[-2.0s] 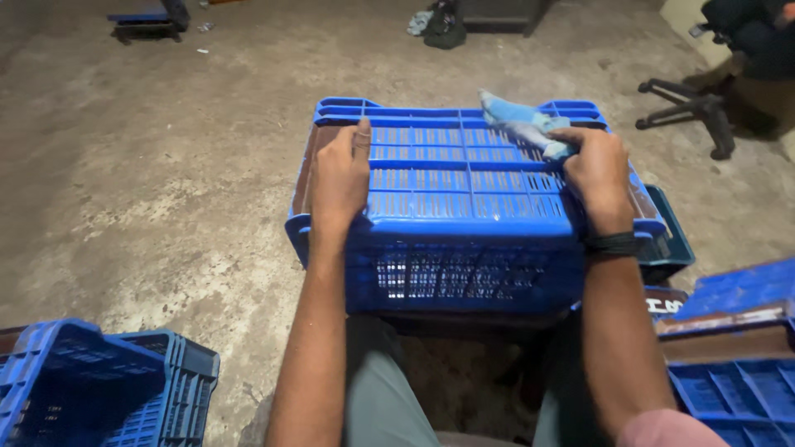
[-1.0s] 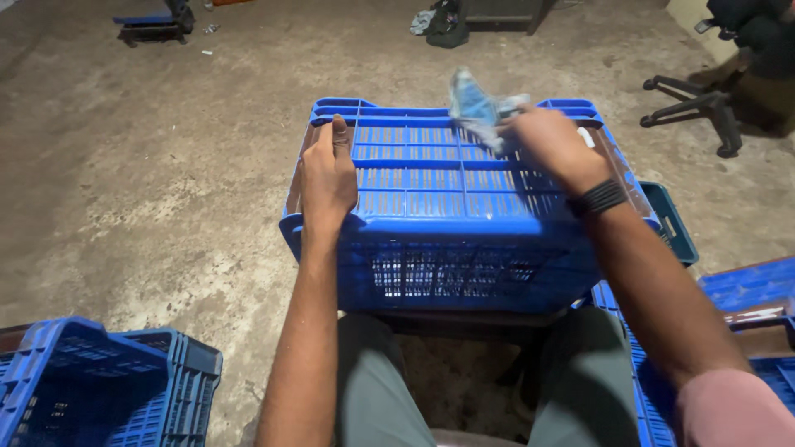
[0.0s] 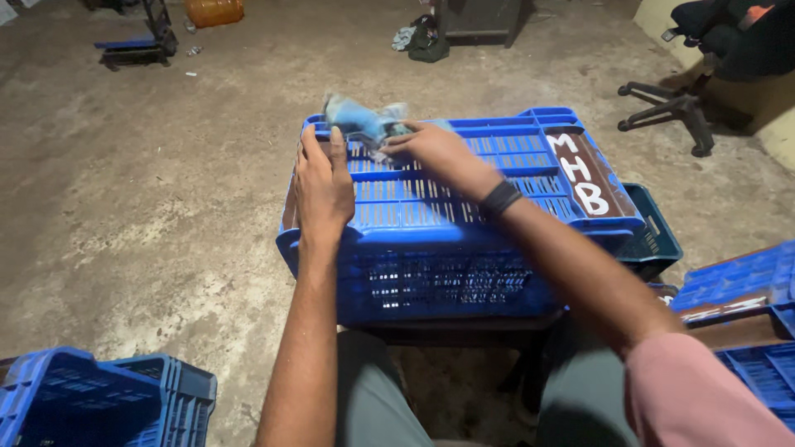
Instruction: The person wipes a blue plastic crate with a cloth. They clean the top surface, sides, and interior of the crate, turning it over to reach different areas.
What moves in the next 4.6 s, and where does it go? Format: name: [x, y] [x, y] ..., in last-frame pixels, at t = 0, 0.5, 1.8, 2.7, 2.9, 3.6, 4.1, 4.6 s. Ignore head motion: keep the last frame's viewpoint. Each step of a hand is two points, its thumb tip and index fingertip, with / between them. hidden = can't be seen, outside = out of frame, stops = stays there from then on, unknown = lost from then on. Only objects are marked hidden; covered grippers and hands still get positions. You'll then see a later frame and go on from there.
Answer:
light blue cloth: [366, 124] [508, 114] [579, 147] [497, 179] [493, 176] [427, 181] [395, 179] [378, 157]
left hand: [335, 131]/[307, 123] [338, 132]/[315, 129] [340, 131]/[329, 137] [340, 132]/[333, 147] stops
right hand: [402, 155]/[382, 149] [549, 138]/[527, 121] [605, 185]/[590, 153] [512, 234]/[486, 183] [513, 248]/[484, 196] [489, 240]/[456, 188] [426, 255]/[390, 202] [417, 183]/[394, 155]

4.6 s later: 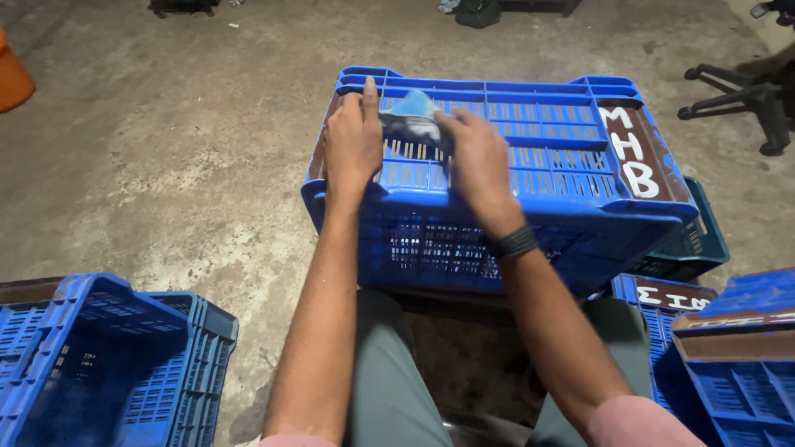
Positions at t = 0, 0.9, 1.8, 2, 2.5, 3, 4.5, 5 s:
light blue cloth: [412, 118] [402, 93] [396, 89] [463, 96] [475, 89] [566, 117] [412, 133] [346, 109]
left hand: [369, 83]/[369, 106] [369, 85]/[368, 109] [369, 85]/[367, 104] [370, 85]/[369, 106] [376, 85]/[374, 112] [365, 92]/[366, 119] [347, 92]/[325, 100] [321, 94]/[325, 108]
right hand: [450, 149]/[429, 117] [404, 134]/[381, 106] [446, 142]/[406, 116] [505, 129]/[478, 108] [498, 148]/[469, 109] [621, 169]/[575, 139] [434, 206]/[388, 161] [364, 188]/[339, 171]

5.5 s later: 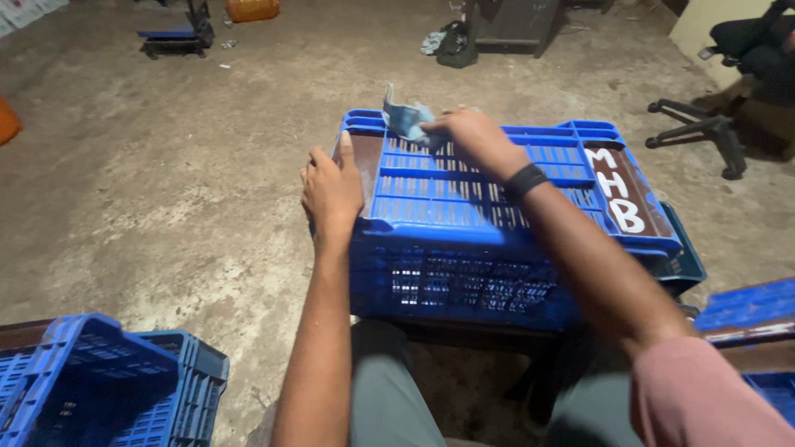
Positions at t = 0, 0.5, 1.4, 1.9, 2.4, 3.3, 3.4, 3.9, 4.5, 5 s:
blue plastic crate with brown corners marked MHB: [491, 220] [482, 226] [489, 225] [484, 224] [485, 217] [499, 208] [494, 192] [527, 163] [493, 152] [485, 158]
light blue cloth: [409, 120] [516, 127] [551, 136] [424, 194] [774, 251] [662, 91] [704, 71] [515, 40] [393, 81] [379, 242]
left hand: [346, 137]/[323, 153] [348, 140]/[325, 156] [354, 144]/[332, 159] [348, 146]/[328, 161] [353, 143]/[334, 161] [347, 133]/[327, 128] [363, 177]/[331, 164] [498, 253]/[482, 235] [471, 238]/[466, 224] [455, 233]/[451, 224]
right hand: [457, 140]/[424, 128] [562, 153]/[539, 130] [589, 183]/[564, 157] [473, 254]/[432, 219] [726, 245]/[721, 226] [645, 165]/[655, 161] [666, 119]/[673, 116] [488, 62]/[531, 34] [426, 110]/[420, 89] [424, 243]/[409, 241]

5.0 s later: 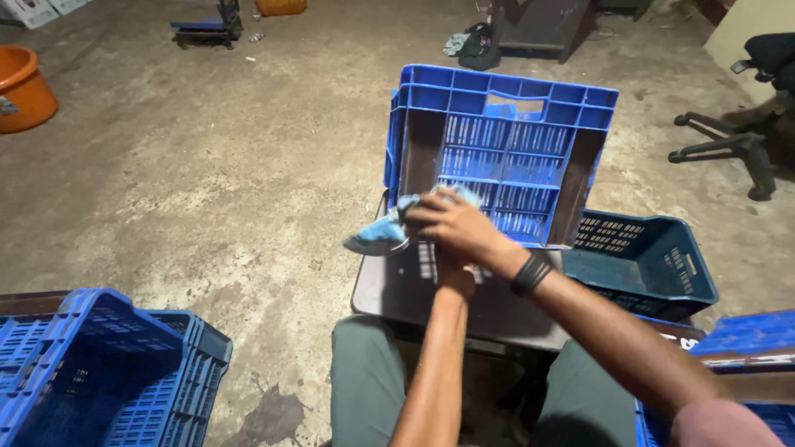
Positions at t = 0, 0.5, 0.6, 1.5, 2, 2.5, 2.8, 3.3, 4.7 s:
blue plastic crate with brown corners marked MHB: [497, 159] [494, 150] [497, 158] [493, 162] [490, 178] [494, 177] [491, 183] [481, 188] [487, 190]
light blue cloth: [391, 228] [376, 201] [385, 217] [409, 216] [453, 196] [457, 149] [447, 205] [573, 145] [523, 238]
left hand: [464, 229]/[462, 221] [462, 224]/[462, 218] [467, 227]/[467, 222] [460, 238]/[462, 232] [455, 248]/[459, 240] [464, 258]/[469, 252] [461, 261]/[464, 247] [454, 269]/[458, 259] [458, 269]/[464, 271]
right hand: [433, 232]/[419, 230] [421, 216]/[407, 207] [427, 231]/[410, 225] [445, 211]/[442, 215] [483, 241]/[476, 227] [493, 151]/[490, 123] [488, 236]/[470, 216] [594, 188]/[588, 168] [538, 295]/[538, 264]

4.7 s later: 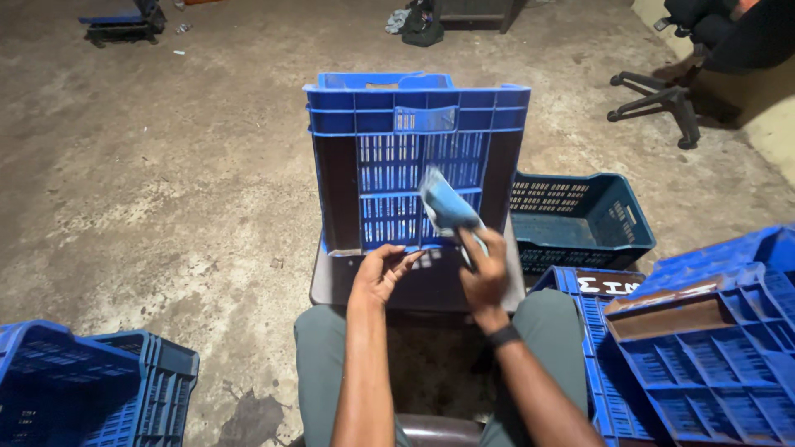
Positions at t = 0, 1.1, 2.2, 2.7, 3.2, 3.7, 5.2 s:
light blue cloth: [448, 209] [544, 92] [469, 71] [324, 158] [458, 106] [352, 105] [460, 125]
right hand: [469, 261]/[463, 232] [541, 138]/[567, 100] [476, 147]/[478, 91] [364, 153]/[343, 146] [488, 143]/[486, 101] [358, 161]/[325, 127] [429, 192]/[419, 163]

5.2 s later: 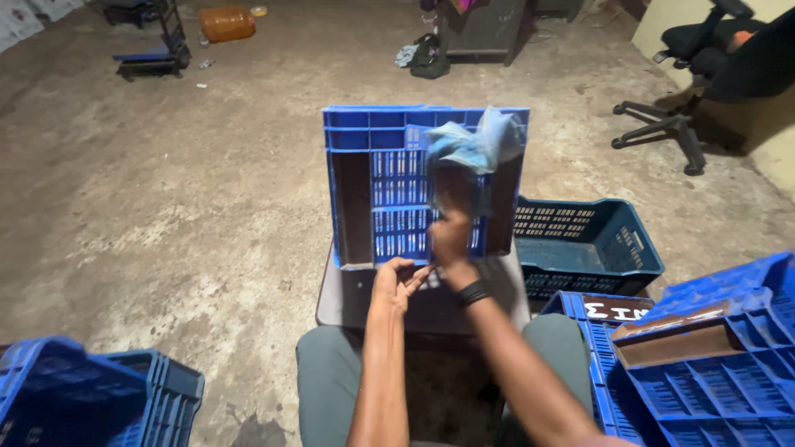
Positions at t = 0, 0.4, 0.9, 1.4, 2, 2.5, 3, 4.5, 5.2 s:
blue plastic crate with brown corners marked MHB: [425, 186] [427, 182] [427, 183] [430, 183] [422, 186] [423, 189] [419, 189] [426, 187] [449, 203]
light blue cloth: [472, 151] [384, 155] [390, 221] [439, 237] [434, 194] [438, 233] [407, 235] [576, 188] [461, 191]
left hand: [404, 261]/[414, 259] [404, 255]/[416, 254] [407, 261]/[410, 253] [401, 258]/[411, 258] [403, 265]/[411, 261] [405, 271]/[414, 267] [386, 261]/[399, 254] [407, 270]/[417, 270] [451, 329]/[462, 330]
right hand: [441, 215]/[432, 187] [418, 185]/[394, 162] [412, 254]/[397, 234] [466, 244]/[452, 239] [466, 214]/[446, 192] [476, 223]/[477, 182] [396, 271]/[383, 248] [564, 214]/[572, 168] [461, 186]/[465, 187]

